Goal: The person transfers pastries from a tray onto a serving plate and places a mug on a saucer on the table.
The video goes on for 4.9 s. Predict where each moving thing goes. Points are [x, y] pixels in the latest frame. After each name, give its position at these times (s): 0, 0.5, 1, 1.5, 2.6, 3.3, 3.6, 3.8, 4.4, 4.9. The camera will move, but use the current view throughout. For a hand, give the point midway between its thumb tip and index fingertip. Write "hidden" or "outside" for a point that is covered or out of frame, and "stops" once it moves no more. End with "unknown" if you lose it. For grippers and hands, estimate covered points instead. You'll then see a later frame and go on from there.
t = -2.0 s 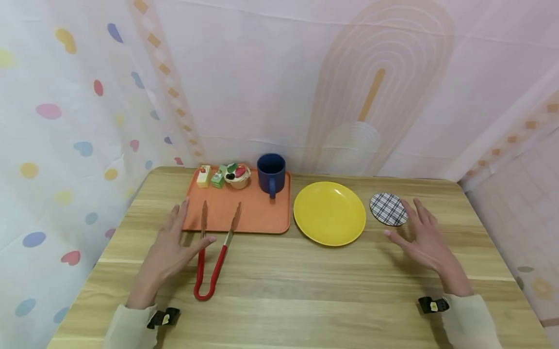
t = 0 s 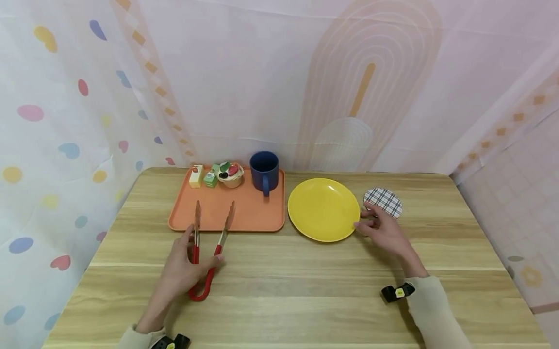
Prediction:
metal tongs with red handles: [207, 247] [207, 247] [207, 248] [206, 246] [195, 235] [180, 226] [175, 222] [172, 219] [172, 213] [172, 208]
left hand: [195, 238] [197, 241] [198, 241] [197, 239] [184, 231] [172, 219] [167, 215] [166, 212] [164, 205] [164, 202]

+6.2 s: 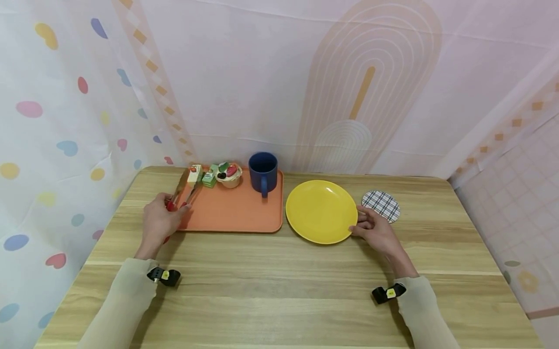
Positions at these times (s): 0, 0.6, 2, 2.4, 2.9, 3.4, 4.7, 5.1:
yellow cake slice with strawberry: [194, 174] [194, 174] [193, 174] [191, 175] [191, 174] [194, 172] [210, 168] hidden

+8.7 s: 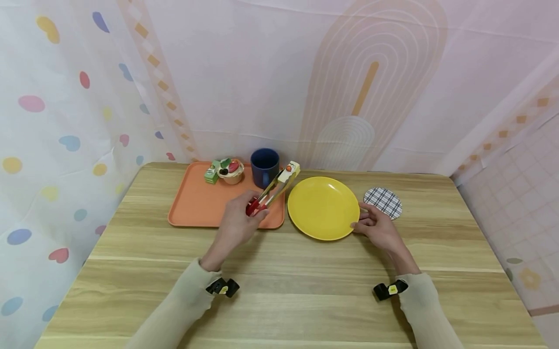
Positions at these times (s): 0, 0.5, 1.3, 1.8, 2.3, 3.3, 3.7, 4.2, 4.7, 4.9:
metal tongs with red handles: [262, 201] [271, 202] [281, 204] [285, 205] [285, 205] [286, 208] [285, 210] [284, 210] [280, 209] [277, 207]
yellow cake slice with strawberry: [289, 174] [296, 179] [305, 184] [308, 187] stops
left hand: [254, 206] [262, 207] [272, 210] [274, 211] [274, 212] [276, 214] [277, 213] [275, 213] [271, 210] [269, 207]

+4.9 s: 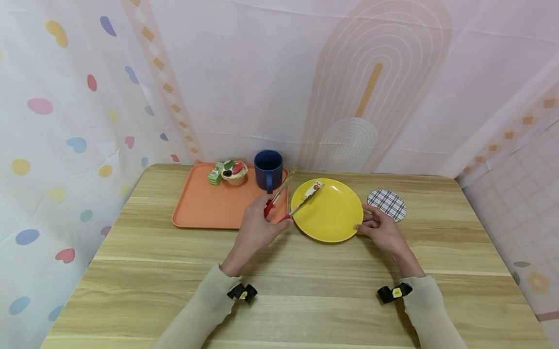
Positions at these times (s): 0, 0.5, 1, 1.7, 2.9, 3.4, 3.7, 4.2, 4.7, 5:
metal tongs with red handles: [280, 208] [271, 204] [260, 198] [245, 195] [219, 194] [212, 194] [207, 196] [199, 201] [192, 204] [189, 205]
left hand: [272, 208] [263, 204] [251, 196] [237, 194] [212, 194] [204, 195] [200, 196] [192, 201] [184, 202] [180, 202]

